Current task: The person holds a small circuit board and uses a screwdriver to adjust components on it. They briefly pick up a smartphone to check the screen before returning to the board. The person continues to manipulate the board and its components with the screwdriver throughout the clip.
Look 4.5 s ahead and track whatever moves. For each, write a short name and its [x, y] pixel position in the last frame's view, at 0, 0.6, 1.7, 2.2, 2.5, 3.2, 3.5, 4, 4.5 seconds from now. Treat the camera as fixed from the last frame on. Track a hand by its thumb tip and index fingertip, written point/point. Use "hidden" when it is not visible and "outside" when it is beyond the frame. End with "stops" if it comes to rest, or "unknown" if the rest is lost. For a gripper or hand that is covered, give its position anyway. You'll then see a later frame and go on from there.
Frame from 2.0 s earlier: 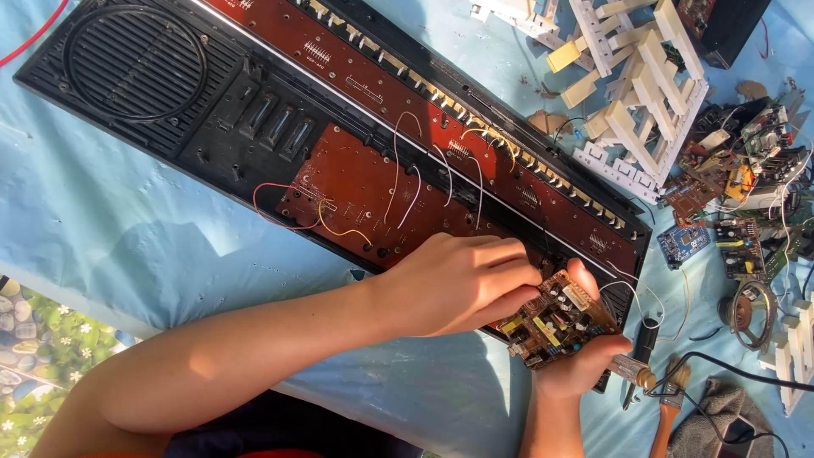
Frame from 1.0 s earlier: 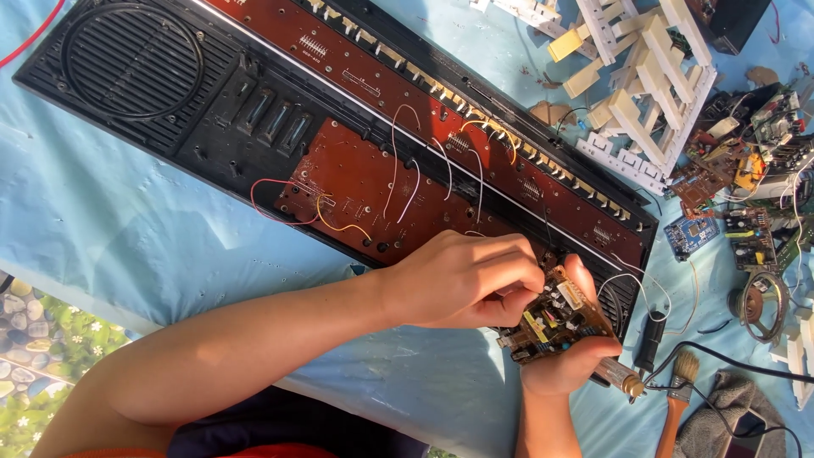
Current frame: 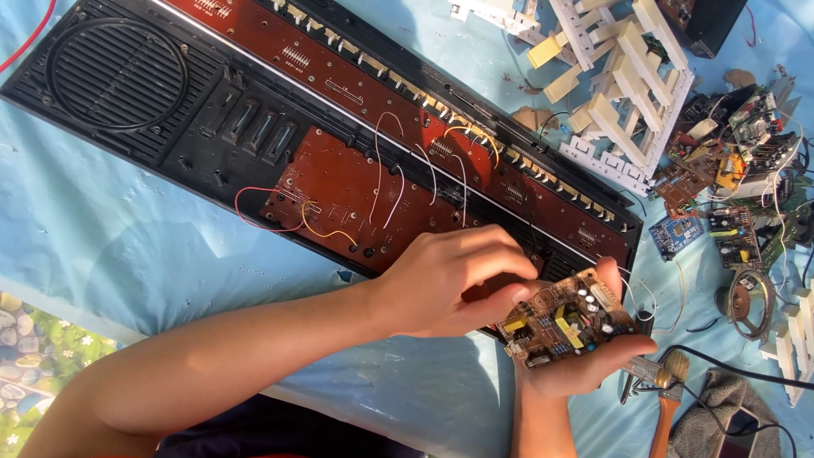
small brown circuit board: [565, 319] [547, 320] [536, 315] [540, 315] [549, 313] [562, 316] [558, 318] [544, 322] [550, 326]
clear-handled tester screwdriver: [645, 369] [616, 371] [595, 370] [607, 362] [619, 345] [643, 351] [640, 353] [622, 355] [633, 350]
left hand: [524, 286]/[532, 274] [515, 292]/[523, 286] [522, 292]/[515, 291] [508, 288]/[502, 297] [498, 280]/[501, 302] [513, 271]/[521, 265] [525, 291]/[539, 276] [524, 301]/[533, 286] [525, 282]/[522, 305]
right hand: [646, 344]/[605, 265] [612, 346]/[569, 270] [588, 344]/[556, 269] [600, 336]/[555, 263] [614, 320]/[560, 251] [642, 330]/[593, 254] [638, 327]/[576, 249] [613, 330]/[559, 255] [632, 328]/[561, 252]

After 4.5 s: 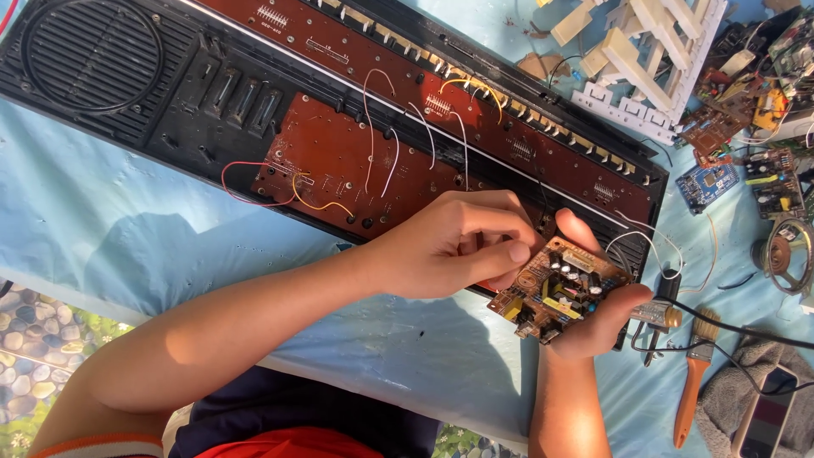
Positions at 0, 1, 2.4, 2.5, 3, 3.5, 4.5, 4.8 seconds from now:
small brown circuit board: [560, 291] [632, 292] [697, 271] [697, 276] [670, 279] [657, 312] [701, 315] [650, 315]
clear-handled tester screwdriver: [651, 313] [700, 369] [738, 325] [746, 334] [714, 349] [698, 391] [731, 380] [727, 370]
left hand: [525, 245]/[523, 270] [462, 229]/[498, 215] outside outside [412, 357]/[426, 343] [399, 331]/[417, 345] [701, 236]/[698, 236] [586, 261]/[608, 253]
right hand: [650, 289]/[570, 211] [715, 340]/[664, 238] [777, 297]/[740, 228] [784, 308]/[745, 229] [745, 323]/[701, 226] [704, 360]/[673, 256] [761, 362]/[725, 262] [728, 353]/[648, 260]

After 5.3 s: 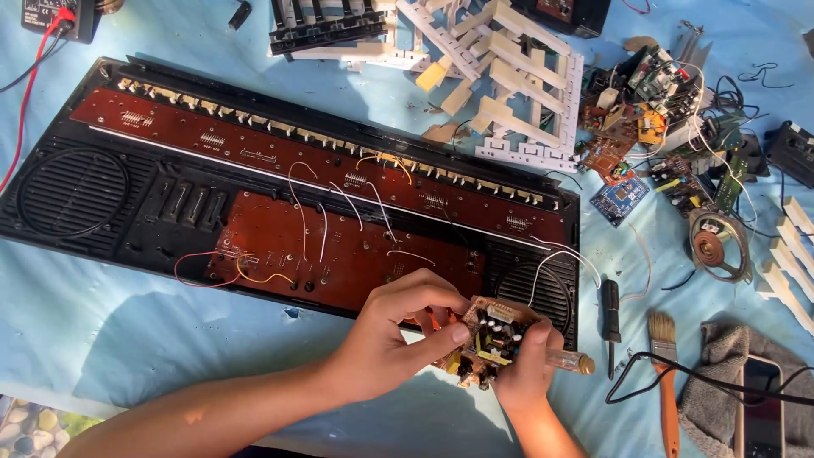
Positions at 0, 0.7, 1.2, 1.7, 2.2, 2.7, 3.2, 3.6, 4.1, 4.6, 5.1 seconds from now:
small brown circuit board: [490, 340] [487, 301] [462, 319] [461, 302] [458, 317] [461, 312] [455, 312] [452, 307] [451, 305] [439, 270] [445, 290]
clear-handled tester screwdriver: [563, 360] [566, 351] [538, 350] [673, 439] outside outside [765, 457] outside outside outside outside
left hand: [464, 329]/[469, 313] [450, 344]/[422, 223] [450, 345]/[454, 281] [447, 336]/[446, 269] [445, 350]/[447, 282] [447, 346]/[451, 276] [443, 347]/[445, 275] [439, 342]/[440, 270] [439, 338]/[440, 267] [432, 304]/[423, 238] [436, 323]/[431, 254]
right hand: [541, 328]/[506, 317] [532, 308]/[519, 277] [514, 342]/[500, 276] outside outside outside [733, 437]/[780, 431] [746, 444]/outside [750, 449]/outside outside/[582, 439] outside/[795, 431]

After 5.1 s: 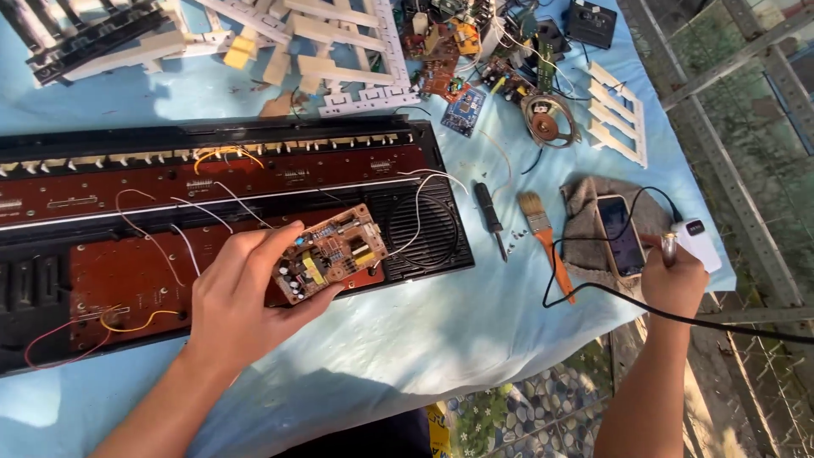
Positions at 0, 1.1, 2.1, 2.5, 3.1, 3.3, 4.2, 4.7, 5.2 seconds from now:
small brown circuit board: [328, 253] [314, 241] [327, 239] [286, 214] [244, 193] [231, 189] [229, 183] [231, 178] [231, 168]
clear-handled tester screwdriver: [668, 248] [643, 250] [645, 261] [437, 339] [360, 244] [348, 257] [330, 224] [317, 220] [318, 220]
left hand: [336, 286]/[297, 226] [323, 270]/[280, 214] [332, 271]/[290, 214] [305, 244]/[244, 188] [270, 223]/[202, 168] [260, 220]/[188, 165] [258, 227]/[184, 167] [261, 223]/[182, 168] [267, 225]/[185, 166]
right hand: [663, 257]/[644, 241] [610, 256]/[650, 244] [616, 257]/[651, 247] [431, 346]/[423, 313] [359, 266]/[364, 244] [355, 298]/[352, 265] [341, 226]/[345, 215] [338, 225]/[333, 213] [333, 229]/[328, 212]

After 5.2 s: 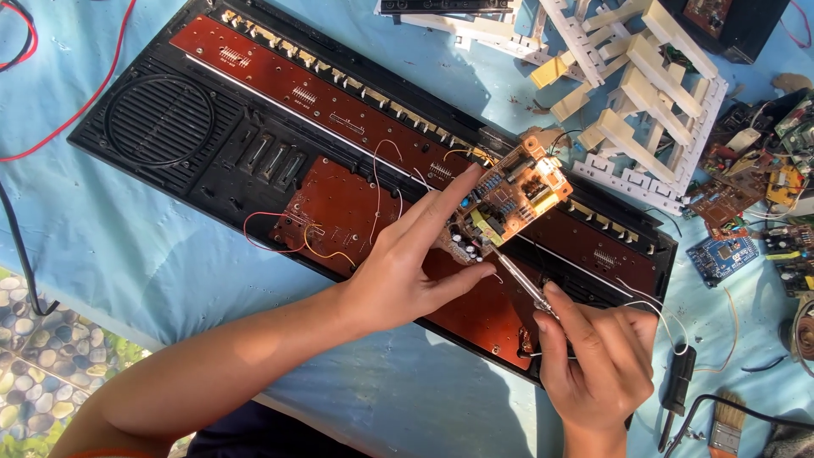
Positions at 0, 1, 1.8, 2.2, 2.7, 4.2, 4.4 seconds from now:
small brown circuit board: [507, 201] [438, 200] [495, 237] [523, 237] [515, 242] [532, 237] [533, 231]
clear-handled tester screwdriver: [534, 293] [507, 281] [514, 293] [519, 291] [509, 293] [534, 294] [537, 293]
left hand: [490, 267]/[476, 176] [437, 263]/[429, 236] [483, 277]/[481, 201] [497, 285]/[500, 205] [494, 291]/[499, 210] [508, 303]/[514, 201] [510, 301]/[514, 199]
right hand: [545, 314]/[549, 293] [498, 290]/[536, 281] [518, 312]/[534, 298] [522, 307]/[533, 291] [518, 315]/[525, 294] [536, 308]/[550, 297] [546, 311]/[558, 296]

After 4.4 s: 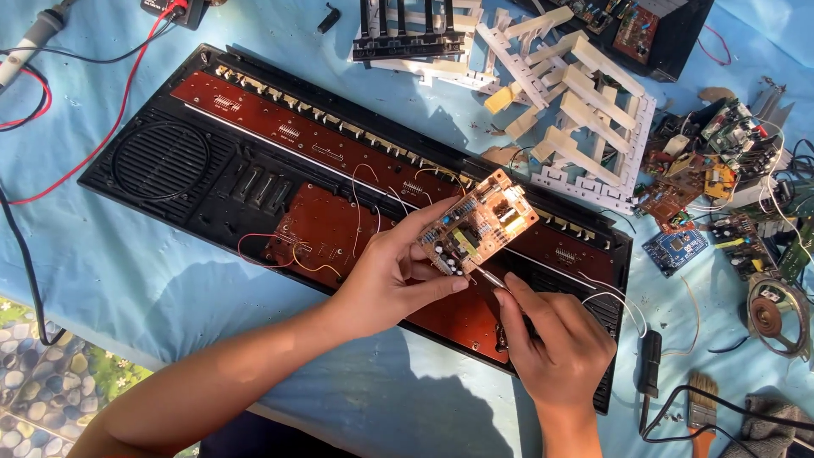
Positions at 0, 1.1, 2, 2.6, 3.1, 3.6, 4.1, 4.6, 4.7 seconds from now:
small brown circuit board: [478, 224] [460, 238] [460, 240] [457, 231] [458, 233] [457, 233] [456, 240] stops
clear-handled tester screwdriver: [493, 281] [476, 288] [474, 292] [472, 287] [472, 288] [473, 290] [478, 302] stops
left hand: [465, 286]/[461, 199] [455, 262]/[469, 242] [456, 262]/[467, 241] [451, 251]/[464, 236] [452, 254]/[465, 236] [450, 254]/[461, 243] stops
right hand: [503, 297]/[510, 281] [484, 301]/[491, 288] [481, 309]/[487, 294] [476, 305]/[486, 289] [471, 300]/[485, 289] [474, 302]/[486, 289] [476, 310]/[481, 297] stops

